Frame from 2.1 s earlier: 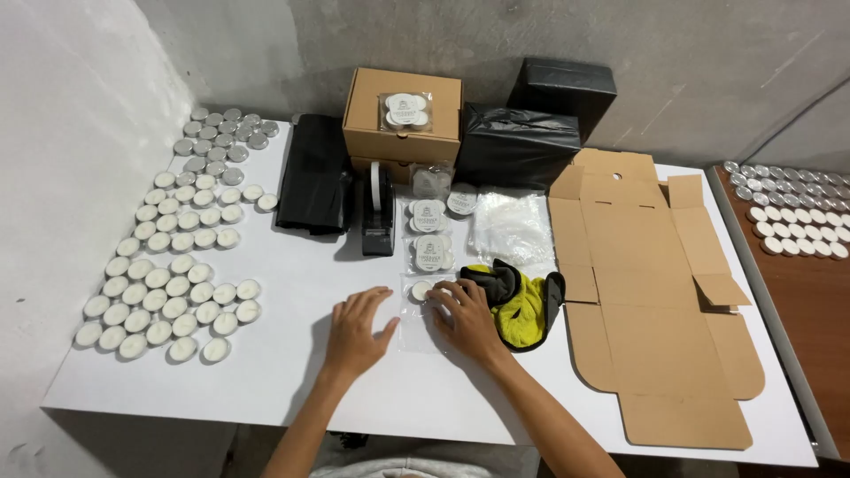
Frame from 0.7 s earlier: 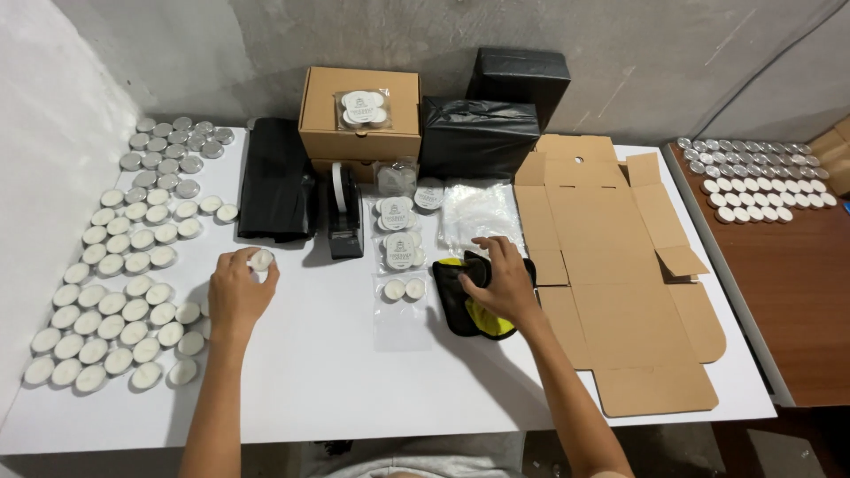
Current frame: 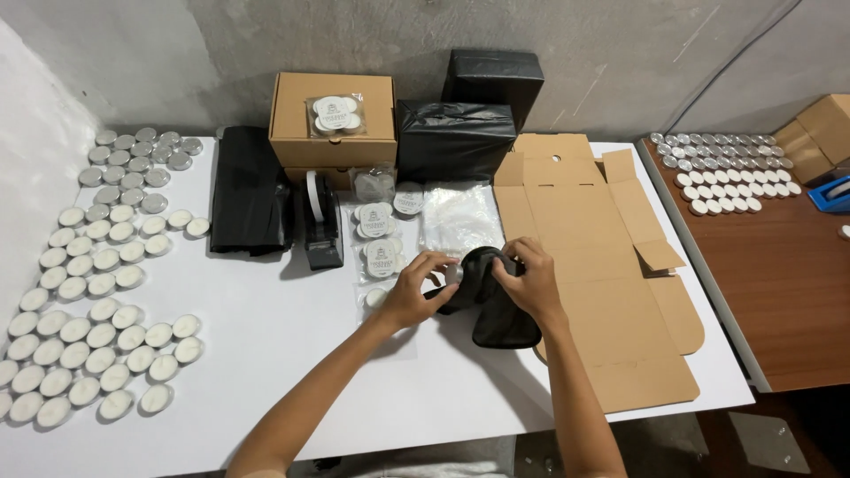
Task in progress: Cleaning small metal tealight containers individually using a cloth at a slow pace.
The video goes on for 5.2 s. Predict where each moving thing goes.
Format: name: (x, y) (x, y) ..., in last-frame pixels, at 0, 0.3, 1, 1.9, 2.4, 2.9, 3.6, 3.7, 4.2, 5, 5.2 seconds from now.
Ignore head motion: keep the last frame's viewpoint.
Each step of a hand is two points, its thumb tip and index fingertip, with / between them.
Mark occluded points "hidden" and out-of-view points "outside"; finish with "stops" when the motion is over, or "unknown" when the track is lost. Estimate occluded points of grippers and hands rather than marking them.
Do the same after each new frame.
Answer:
dark gray and yellow cloth: (497, 300) (484, 298) (466, 299) (458, 305) stops
left hand: (459, 286)/(457, 262) (463, 288)/(462, 267) (450, 281)/(455, 263) (445, 276)/(450, 259) (447, 279)/(450, 262) (443, 273)/(446, 260) (446, 273)/(445, 259) (447, 276)/(447, 260) (449, 279)/(452, 266) (441, 273)/(446, 259) (446, 280)/(450, 265)
right hand: (495, 258)/(506, 263) (487, 249)/(490, 258) (480, 268)/(465, 268) (463, 269)/(456, 261) (456, 278)/(451, 275) (447, 289)/(444, 286) (458, 272)/(456, 264) (460, 269)/(456, 264) (465, 269)/(457, 266) (458, 275)/(448, 280) (459, 274)/(456, 273)

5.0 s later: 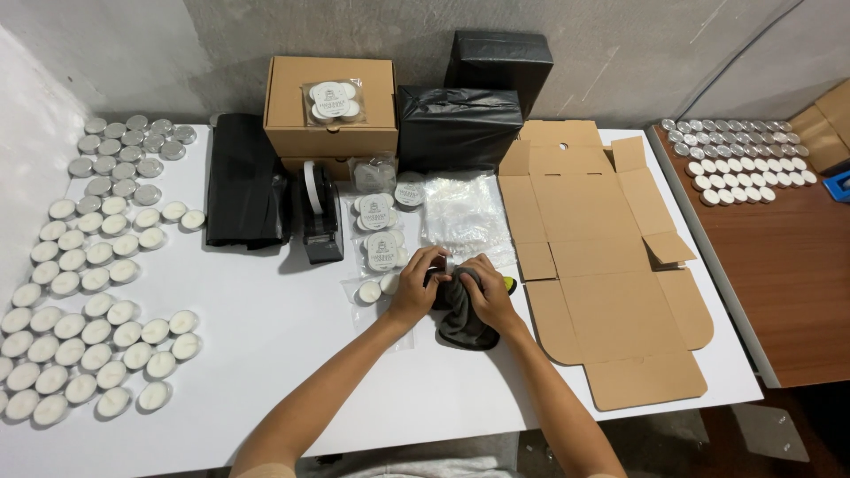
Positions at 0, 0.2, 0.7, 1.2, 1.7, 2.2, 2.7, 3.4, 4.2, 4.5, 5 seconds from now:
left hand: (444, 268)/(449, 254) (449, 275)/(454, 259) (447, 269)/(450, 256) (453, 272)/(455, 259) (458, 280)/(455, 263) (444, 268)/(446, 253) (453, 272)/(454, 257) (452, 272)/(451, 257) (455, 275)/(456, 259) stops
right hand: (462, 270)/(451, 275) (463, 269)/(460, 268) (458, 274)/(453, 258) (468, 265)/(457, 260) (472, 263)/(460, 262) (454, 276)/(449, 278) (462, 268)/(463, 260) (464, 267)/(459, 256) (471, 263)/(462, 257) (474, 265)/(472, 247) (477, 265)/(467, 251)

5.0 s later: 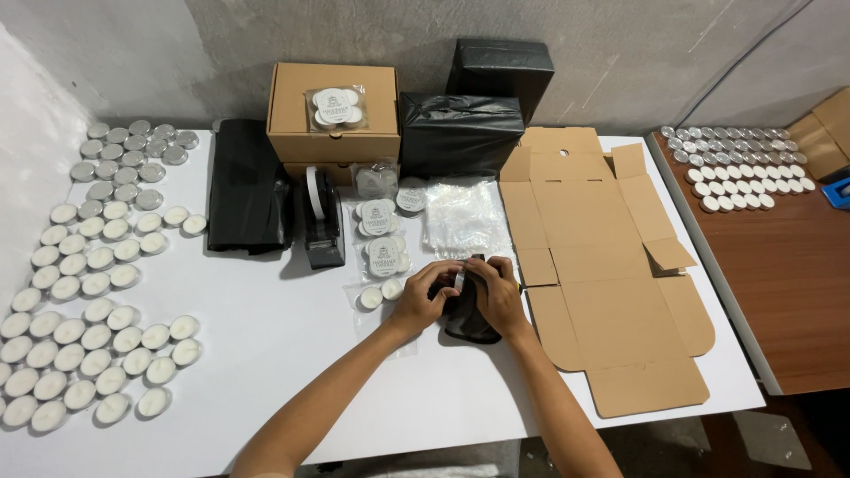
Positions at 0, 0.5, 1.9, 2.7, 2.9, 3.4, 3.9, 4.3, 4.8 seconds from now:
white tealight in a metal cup: (460, 280) (457, 278) (448, 267) (451, 269) (449, 268) (455, 274) stops
left hand: (461, 286)/(462, 268) (458, 283)/(458, 266) (444, 270)/(448, 255) (448, 274)/(452, 260) (445, 272)/(449, 258) (453, 278)/(455, 263) stops
right hand: (479, 272)/(469, 258) (477, 271)/(471, 261) (460, 280)/(462, 276) (463, 269)/(464, 266) (457, 279)/(458, 264) (472, 267)/(465, 264) (473, 267)/(477, 263) (459, 280)/(461, 257) (476, 269)/(464, 263)

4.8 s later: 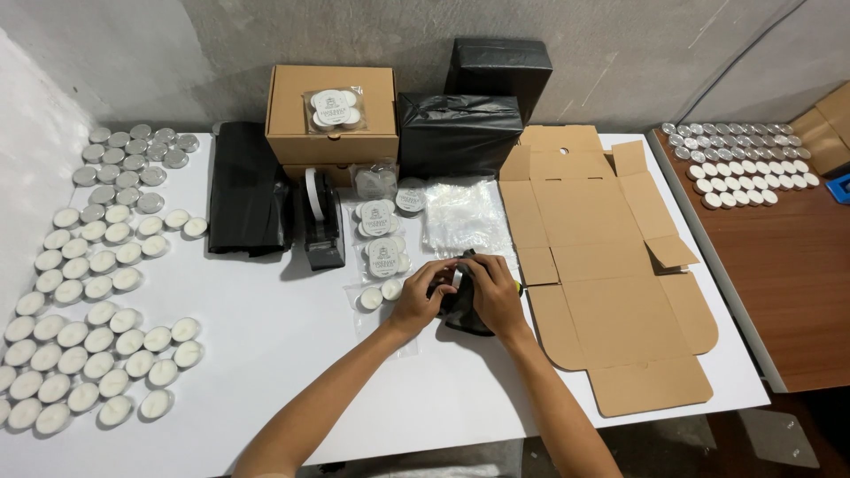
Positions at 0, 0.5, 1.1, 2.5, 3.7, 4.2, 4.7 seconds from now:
right hand: (476, 269)/(464, 262) (470, 272)/(463, 271) (457, 281)/(451, 282) (455, 286)/(457, 288) (463, 279)/(458, 280) (457, 282)/(456, 281) (470, 266)/(468, 263)

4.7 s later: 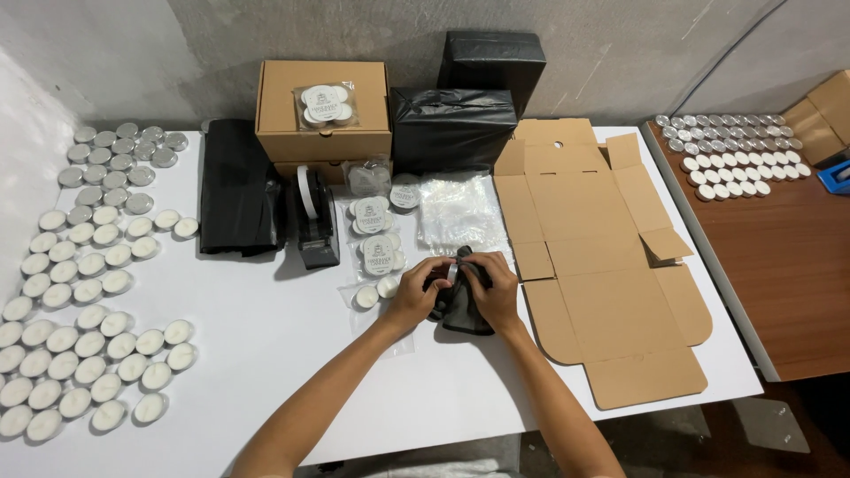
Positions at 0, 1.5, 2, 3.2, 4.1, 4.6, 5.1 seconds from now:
right hand: (465, 262)/(464, 259) (452, 276)/(454, 272) (463, 264)/(463, 262) (466, 269)/(463, 252) (463, 267)/(470, 268) (450, 280)/(453, 260) (469, 264)/(455, 262)

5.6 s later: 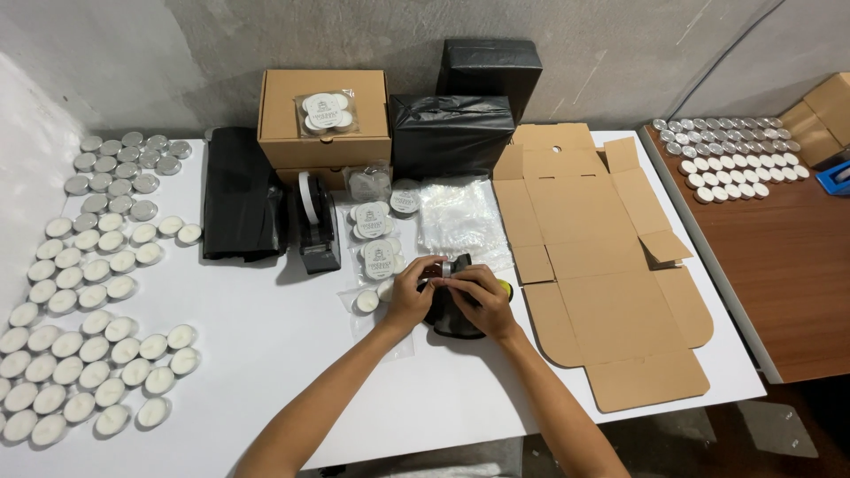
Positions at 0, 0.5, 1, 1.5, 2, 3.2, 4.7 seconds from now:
left hand: (442, 273)/(444, 258) (450, 281)/(450, 265) (456, 287)/(454, 269) (452, 284)/(451, 270) (440, 274)/(441, 261) (448, 281)/(452, 265) (452, 285)/(450, 261)
right hand: (450, 282)/(445, 280) (460, 275)/(464, 268) (463, 269)/(466, 271) (462, 270)/(461, 272) (447, 282)/(450, 289) (461, 272)/(465, 263) (466, 268)/(465, 262)

